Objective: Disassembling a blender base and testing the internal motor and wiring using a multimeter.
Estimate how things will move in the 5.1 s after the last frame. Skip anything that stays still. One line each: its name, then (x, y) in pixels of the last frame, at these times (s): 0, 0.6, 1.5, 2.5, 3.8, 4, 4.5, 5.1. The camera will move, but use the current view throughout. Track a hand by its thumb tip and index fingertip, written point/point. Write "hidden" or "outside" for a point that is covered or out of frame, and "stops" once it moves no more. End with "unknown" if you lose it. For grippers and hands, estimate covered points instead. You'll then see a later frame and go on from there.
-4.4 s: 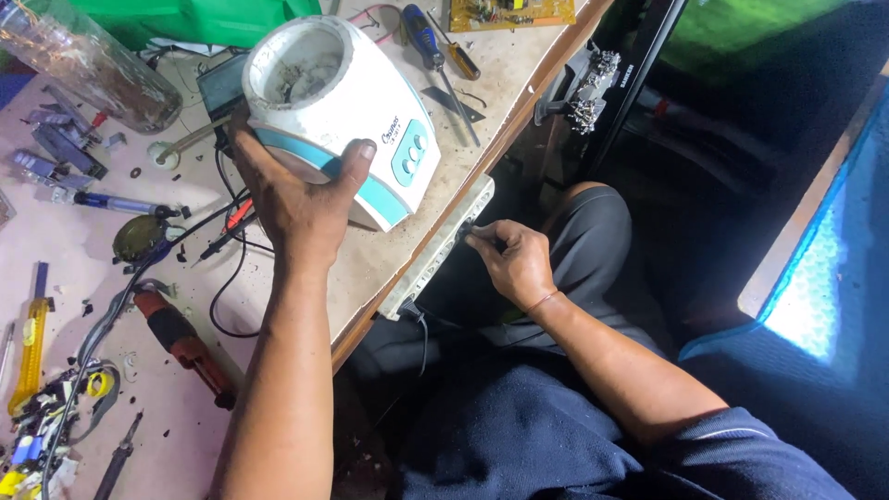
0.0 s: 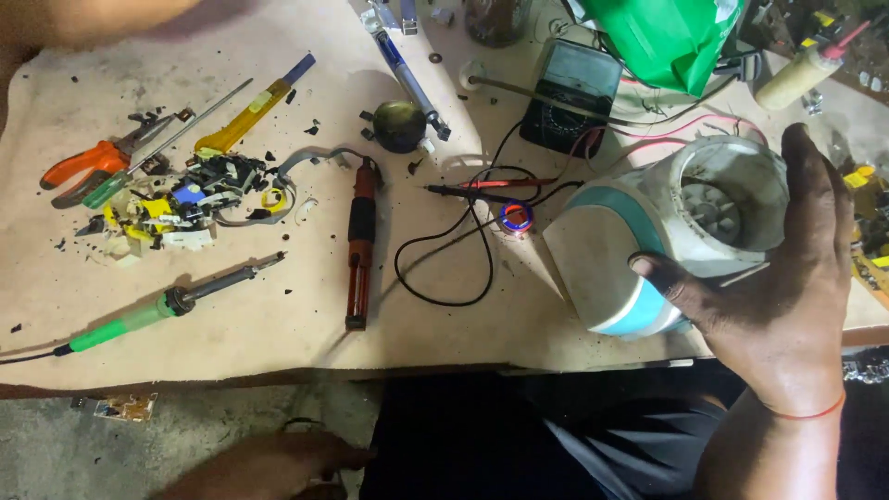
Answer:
white and teal blender base: (664, 239) (673, 244) (766, 306) (737, 251) (731, 248) (687, 251) (680, 244) (688, 245)
white toothed blender drive coupler: (713, 214) (717, 214) hidden hidden (790, 245) (790, 234) (752, 217) (776, 222)
left hand: (379, 446)/(360, 482) (489, 244)/(490, 246) (592, 253)/(604, 266) (606, 253)/(635, 163) (647, 165)/(673, 164) (640, 160)/(675, 169) (639, 159)/(661, 161) (643, 150)/(674, 159)
right hand: (644, 265)/(803, 134) (660, 261)/(825, 153) (876, 405)/outside (741, 380)/outside (766, 320)/(851, 212) (823, 267)/(822, 214) (762, 234)/(759, 202) (779, 232)/(767, 200)

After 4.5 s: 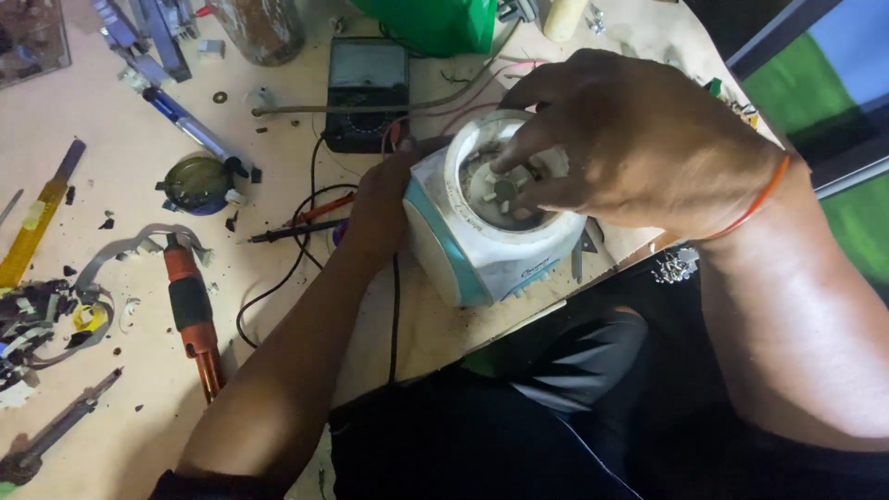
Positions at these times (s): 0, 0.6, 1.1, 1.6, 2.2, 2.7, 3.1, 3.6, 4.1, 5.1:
white toothed blender drive coupler: (504, 189) (510, 196) (511, 202) (515, 206) (516, 202) stops
right hand: (516, 203)/(507, 173) (515, 204)/(497, 176) (486, 170)/(525, 175) (489, 172)/(564, 188) (545, 227)/(505, 174) (508, 221)/(521, 173) (515, 203)/(511, 199) (547, 182)/(514, 164) (544, 198)/(503, 231) (513, 228)/(529, 160)

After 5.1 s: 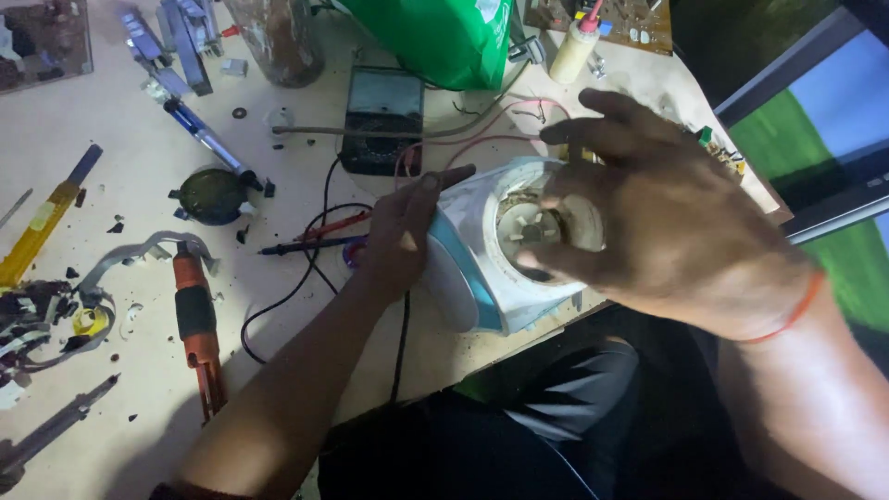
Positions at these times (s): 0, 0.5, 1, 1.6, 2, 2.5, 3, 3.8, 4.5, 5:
right hand: (526, 260)/(541, 198) (517, 258)/(540, 211) (520, 262)/(550, 219) (518, 255)/(548, 210) (558, 212)/(546, 214) (562, 210)/(551, 221) (564, 214)/(547, 235) (560, 258)/(531, 274) (523, 264)/(537, 203) (533, 230)/(564, 221)

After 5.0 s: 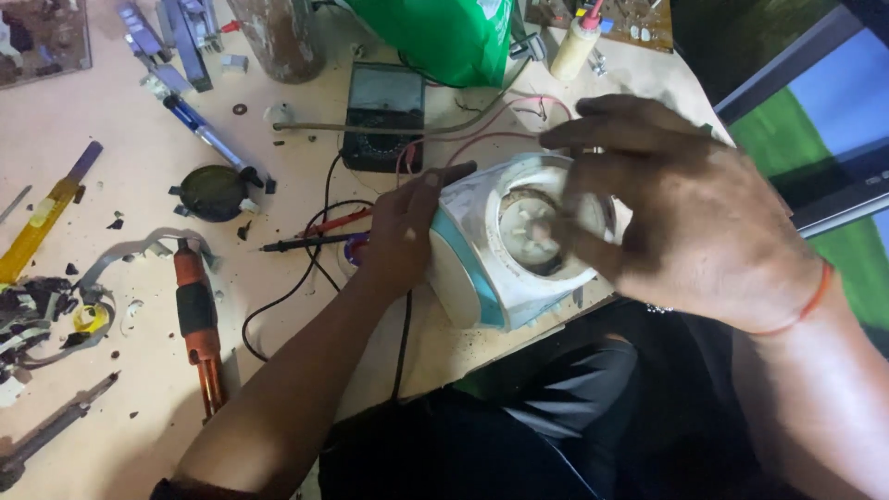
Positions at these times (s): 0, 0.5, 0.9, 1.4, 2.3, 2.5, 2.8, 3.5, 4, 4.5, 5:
right hand: (538, 226)/(568, 217) (533, 234)/(551, 195) (520, 206)/(549, 190) (547, 266)/(515, 213) (550, 250)/(555, 219) (542, 263)/(536, 209) (557, 274)/(524, 208) (529, 213)/(550, 150) (543, 249)/(530, 210) (543, 255)/(534, 216) (553, 264)/(534, 246)

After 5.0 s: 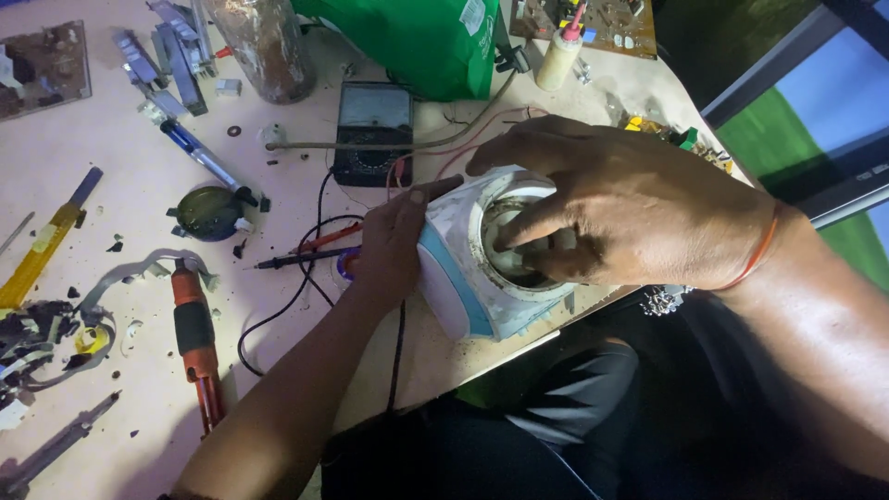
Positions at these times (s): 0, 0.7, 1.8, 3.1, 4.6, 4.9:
white toothed blender drive coupler: (517, 246) (519, 243) (520, 243) (495, 219) stops
left hand: (421, 194)/(456, 182) (420, 195)/(455, 180) (421, 194)/(455, 179) (420, 181)/(417, 150) (454, 180)/(504, 135) (464, 156)/(513, 118)
right hand: (534, 273)/(515, 256) (547, 264)/(504, 227) (531, 290)/(508, 226) (519, 239)/(497, 208) (540, 208)/(514, 194) (540, 215)/(503, 203)

